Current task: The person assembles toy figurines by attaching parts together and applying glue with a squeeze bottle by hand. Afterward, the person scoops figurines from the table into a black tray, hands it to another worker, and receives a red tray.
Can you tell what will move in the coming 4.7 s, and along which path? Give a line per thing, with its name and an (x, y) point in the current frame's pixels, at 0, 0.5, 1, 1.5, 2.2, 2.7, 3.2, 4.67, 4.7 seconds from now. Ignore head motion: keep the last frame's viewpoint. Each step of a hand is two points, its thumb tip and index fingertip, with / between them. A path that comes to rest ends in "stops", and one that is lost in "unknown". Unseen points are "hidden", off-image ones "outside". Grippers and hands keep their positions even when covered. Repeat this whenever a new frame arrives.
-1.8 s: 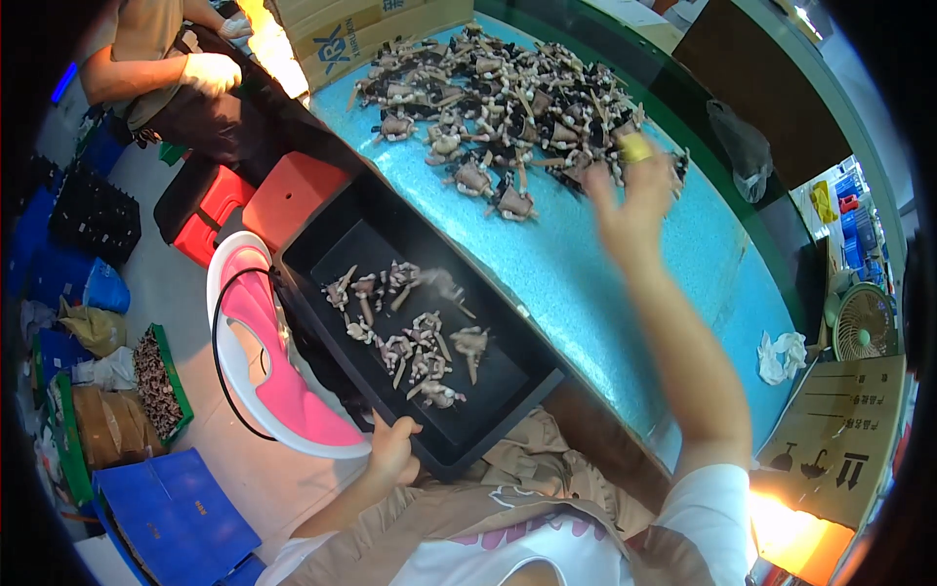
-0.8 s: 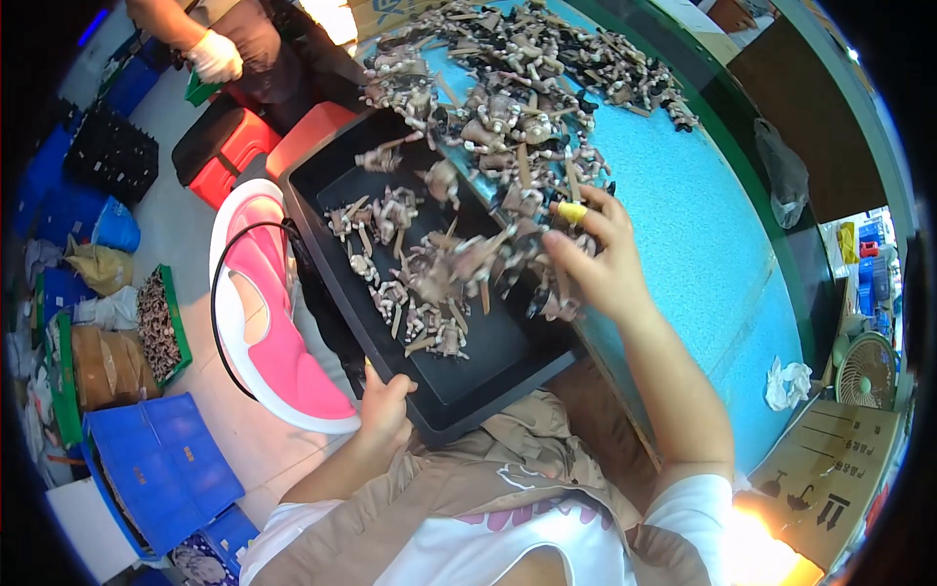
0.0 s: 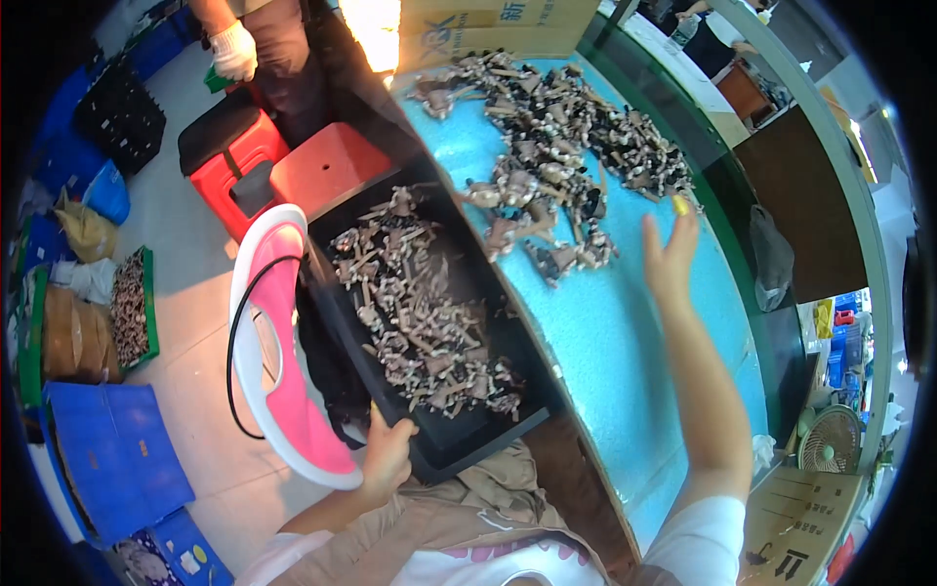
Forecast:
black plastic tray: (432, 319) (419, 313) (422, 317) (440, 325) (438, 326) (427, 313) (414, 317) (445, 336) (447, 336)
pile of toy figurines: (553, 154) (553, 154) (553, 162) (533, 192) (524, 114) (524, 114) (517, 128) (424, 345) (424, 345)
left hand: (413, 425)/(392, 385) (400, 434)/(375, 393) (403, 432)/(378, 393) (410, 430)/(392, 390) (405, 426)/(383, 382) (393, 431)/(369, 394) (391, 443)/(365, 410) (396, 400)/(375, 363) (397, 400)/(377, 363)
right hand: (649, 221)/(675, 200) (706, 153)/(700, 164) (658, 152)/(649, 150) (610, 202)/(608, 187) (518, 258)/(520, 229) (645, 121)/(662, 122) (577, 92)/(573, 83) (497, 354)/(491, 348) (490, 392)/(485, 391)

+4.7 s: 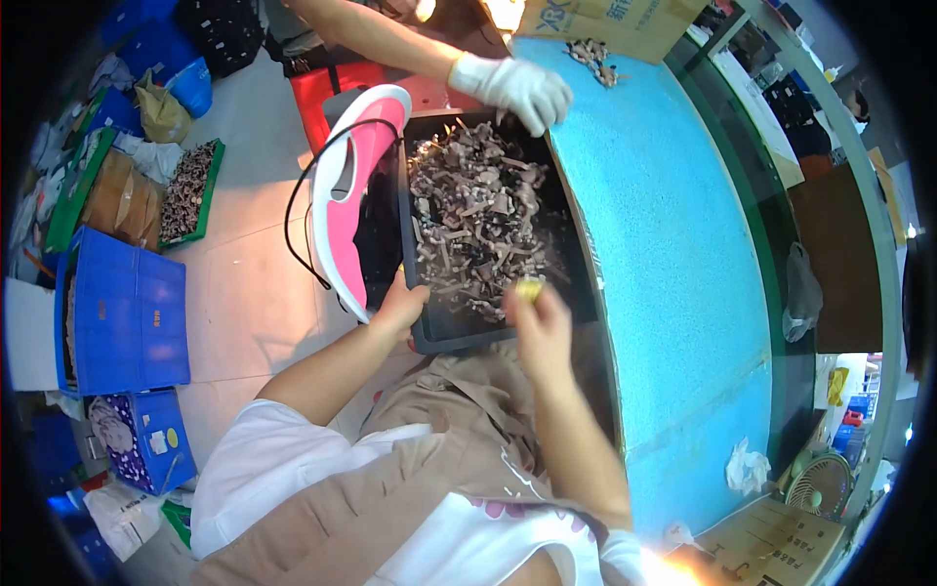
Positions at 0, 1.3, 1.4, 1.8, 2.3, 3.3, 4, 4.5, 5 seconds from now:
black plastic tray: (493, 234) (487, 223) (485, 220) (490, 209) (486, 209) (468, 103) (468, 103) (468, 103) hidden
pile of toy figurines: (477, 217) (484, 216) (484, 214) (484, 203) (481, 203) (466, 96) (466, 96) (466, 96) hidden
left hand: (428, 293)/(420, 258) (436, 292)/(432, 254) (441, 288)/(435, 251) (450, 270)/(439, 240) (395, 249)/(373, 223) (407, 246)/(403, 229) (461, 233)/(459, 225) (428, 72)/(394, 78) (599, 43)/(566, 13)
right hand: (521, 279)/(517, 280) (518, 305)/(523, 297) (524, 299)/(522, 295) (530, 288)/(523, 286) (532, 278)/(526, 278) (474, 330)/(482, 311) (496, 331)/(496, 323) (555, 420)/(555, 412) (547, 457)/(551, 446)

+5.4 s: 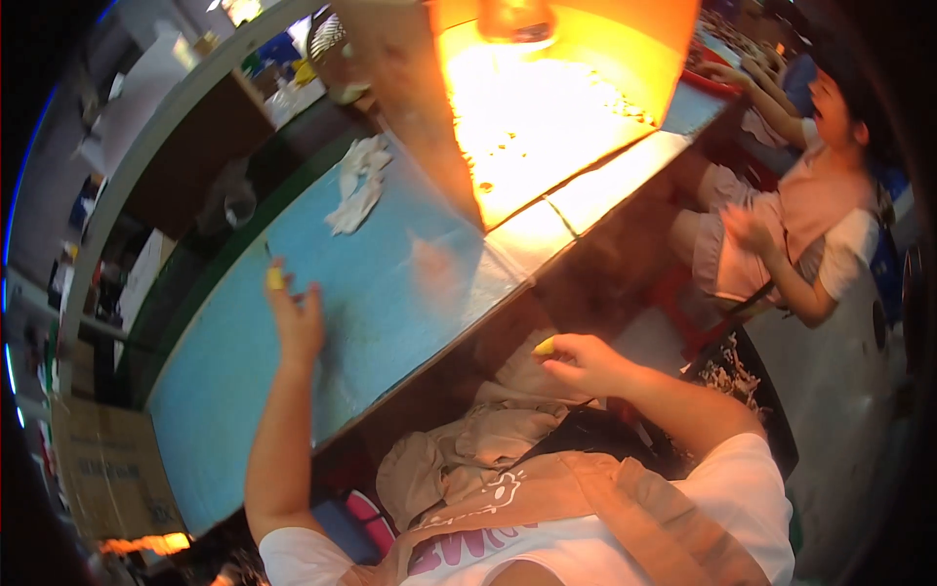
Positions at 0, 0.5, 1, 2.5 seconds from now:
round red tray of parts: (710, 76) (710, 76) (710, 76) (773, 205)
left hand: (308, 291)/(274, 266) (428, 237)/(398, 205) (430, 235)/(400, 206) (419, 212)/(374, 190)
right hand: (545, 368)/(537, 353) (661, 240)/(660, 225) (673, 162)/(678, 160) (791, 286)/(786, 264)

